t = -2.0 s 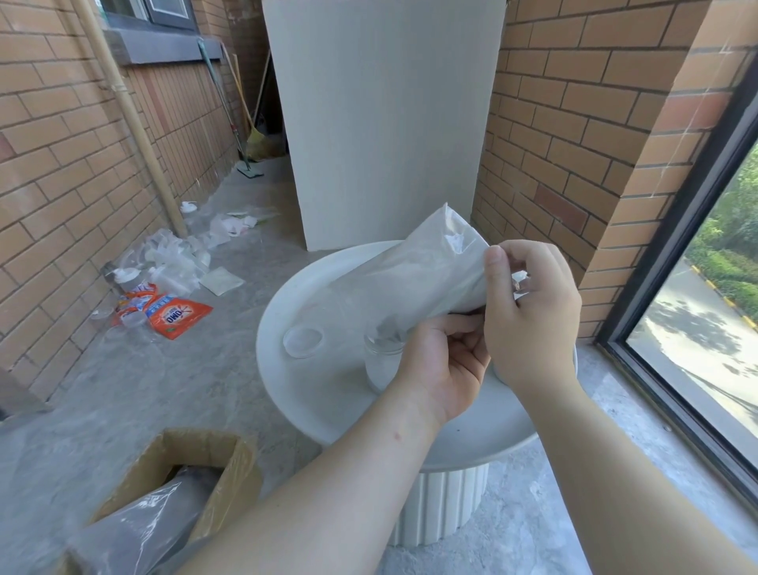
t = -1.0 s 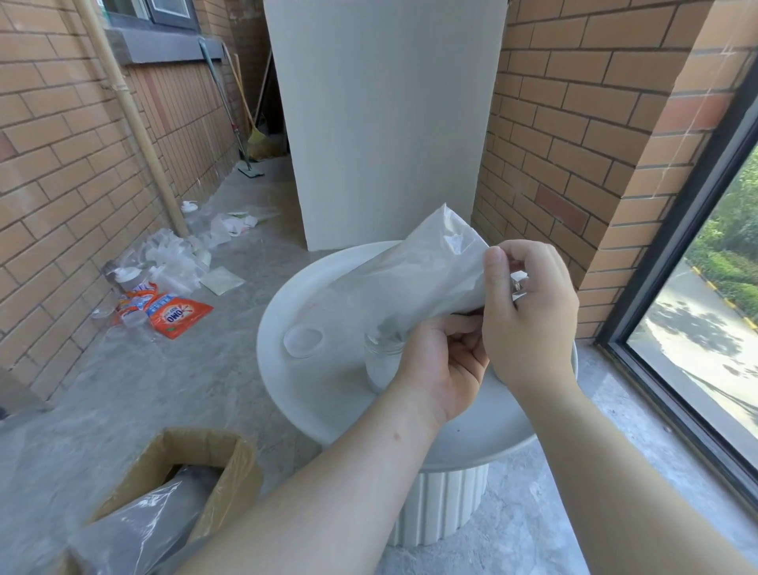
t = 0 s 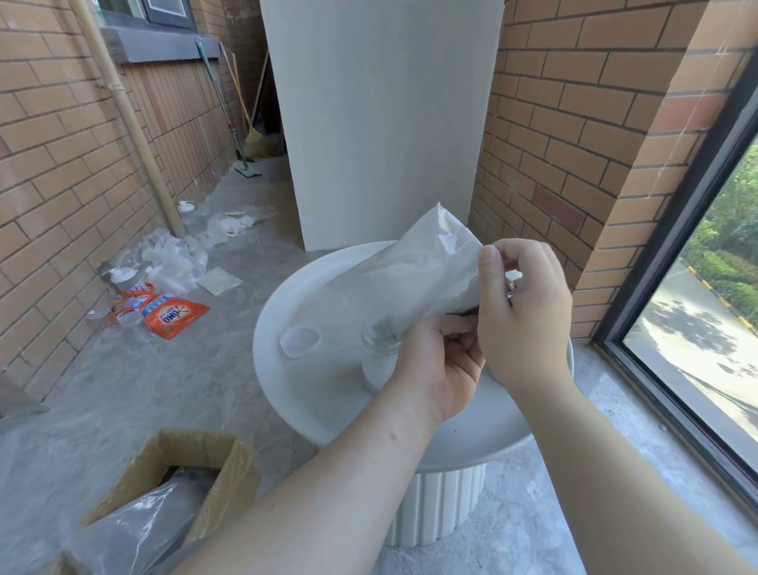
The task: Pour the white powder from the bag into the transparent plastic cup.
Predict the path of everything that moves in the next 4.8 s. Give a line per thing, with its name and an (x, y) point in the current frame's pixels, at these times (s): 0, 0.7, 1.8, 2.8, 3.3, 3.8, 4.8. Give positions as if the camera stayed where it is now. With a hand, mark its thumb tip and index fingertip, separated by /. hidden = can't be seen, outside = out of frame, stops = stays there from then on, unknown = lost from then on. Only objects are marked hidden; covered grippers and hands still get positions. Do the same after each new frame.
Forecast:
left hand: (483, 336)/(489, 304) (483, 338)/(489, 309) (483, 337)/(485, 303) (482, 338)/(484, 310) (483, 338)/(484, 314) stops

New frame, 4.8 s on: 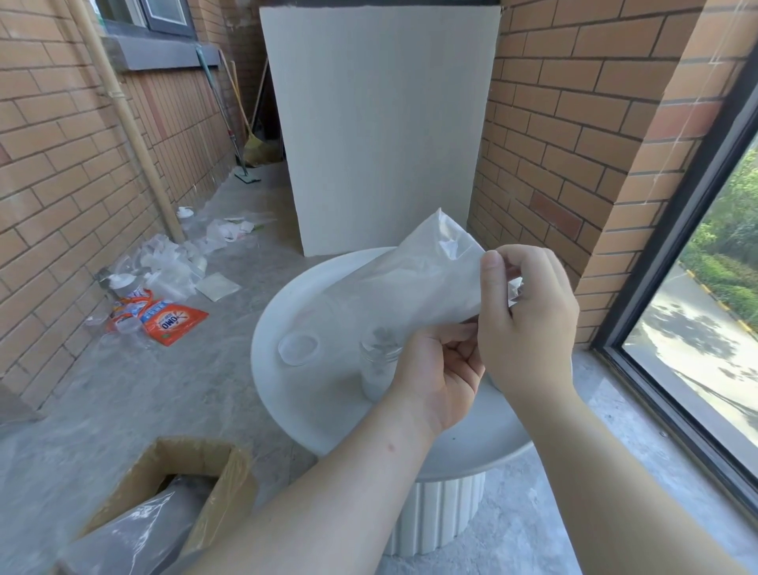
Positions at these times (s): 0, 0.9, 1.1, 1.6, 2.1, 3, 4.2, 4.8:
clear plastic powder bag: (398, 286) (396, 286) (393, 284) (392, 278) (393, 278) (394, 276) (379, 274) (373, 273)
left hand: (482, 347)/(484, 326) (476, 336)/(486, 311) (472, 332)/(485, 302) (471, 323)/(483, 298) (471, 324)/(484, 296) (476, 339)/(478, 309) (467, 367)/(467, 364) (456, 369)/(461, 371)
right hand: (494, 258)/(483, 269) (483, 291)/(489, 270) (487, 287)/(485, 278) (497, 272)/(486, 278) (497, 275)/(491, 282) (480, 260)/(473, 266) (443, 229)/(444, 240) (425, 230)/(430, 239)

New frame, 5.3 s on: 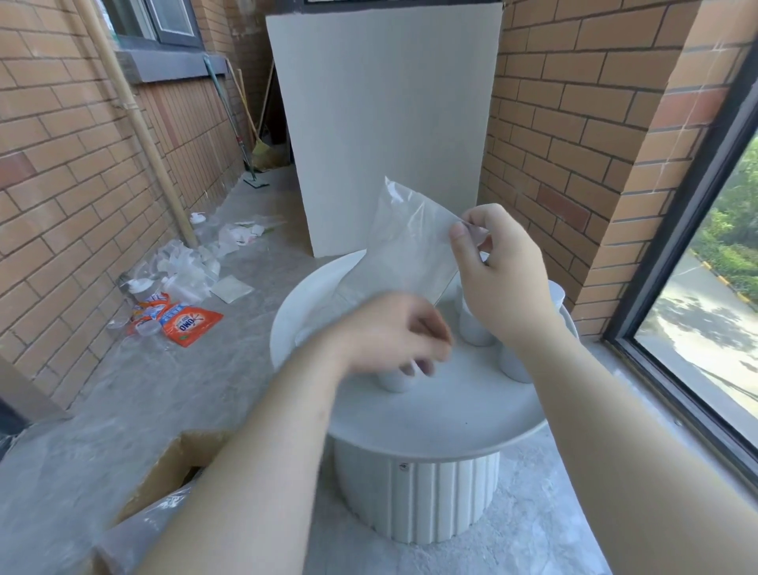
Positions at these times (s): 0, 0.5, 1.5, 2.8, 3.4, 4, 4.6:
clear plastic powder bag: (397, 251) (406, 262) (397, 270) (395, 270) (399, 270) stops
left hand: (441, 345)/(443, 340) (366, 277)/(367, 282) (353, 298)/(352, 300) stops
right hand: (457, 225)/(457, 233) (465, 240)/(472, 220) (406, 369)/(412, 314) (408, 369)/(412, 305) (408, 374)/(410, 311) (406, 374)/(407, 313) (410, 347)/(417, 303)

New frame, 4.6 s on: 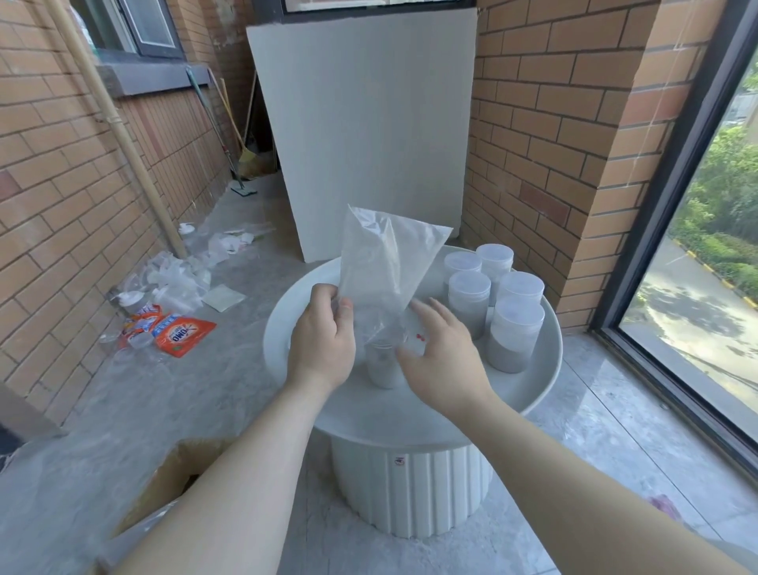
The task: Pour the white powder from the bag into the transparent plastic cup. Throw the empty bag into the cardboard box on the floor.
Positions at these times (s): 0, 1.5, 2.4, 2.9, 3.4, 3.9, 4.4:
clear plastic powder bag: (384, 268) (393, 267) (220, 279) (106, 531) (129, 531) hidden hidden
transparent plastic cup: (384, 360) (384, 360) (384, 360) (384, 360) (384, 360) (384, 360) (380, 323)
round translucent lid: hidden hidden hidden (298, 345) (301, 327) (303, 309) (306, 291)
left hand: (342, 297)/(342, 301) (346, 315)/(333, 289) (210, 337)/(203, 322) (71, 530)/(55, 519) (217, 344)/(210, 329) (330, 337)/(310, 328) (339, 336)/(323, 287)
right hand: (397, 343)/(403, 301) (414, 323)/(401, 310) (267, 326)/(261, 328) (154, 552)/(153, 538) (244, 362)/(225, 354) (375, 352)/(410, 303) (366, 351)/(389, 334)

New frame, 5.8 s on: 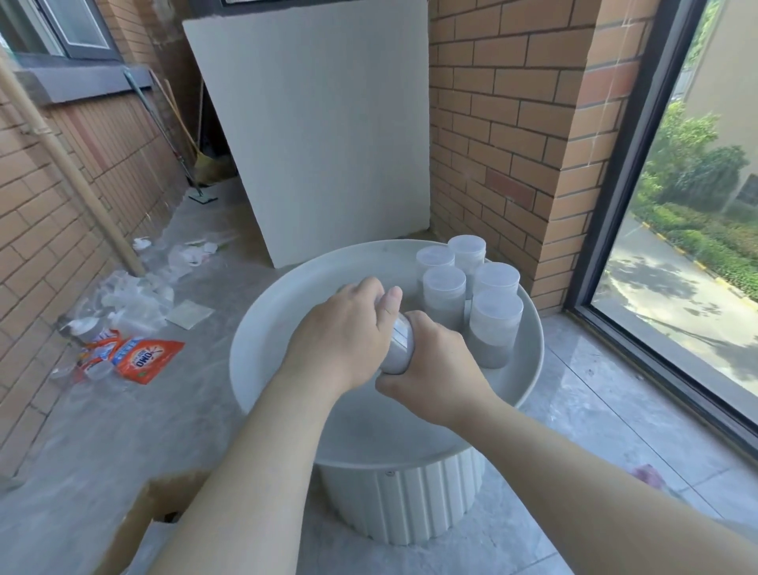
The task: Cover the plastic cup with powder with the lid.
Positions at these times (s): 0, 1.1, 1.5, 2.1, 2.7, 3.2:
transparent plastic cup: (399, 346) (388, 355) (386, 347) (396, 346) (426, 347) (452, 330)
round translucent lid: (388, 326) (388, 337) (379, 329) (385, 320) (424, 322) (451, 305)
left hand: (395, 284)/(378, 313) (371, 297)/(363, 305) (392, 288)/(398, 302) (405, 321)/(401, 296) (431, 360)/(414, 291) (461, 339)/(429, 280)
right hand: (383, 378)/(400, 345) (386, 374)/(399, 343) (379, 373)/(401, 349) (383, 378)/(404, 349) (482, 337)/(474, 335) (507, 309)/(501, 296)

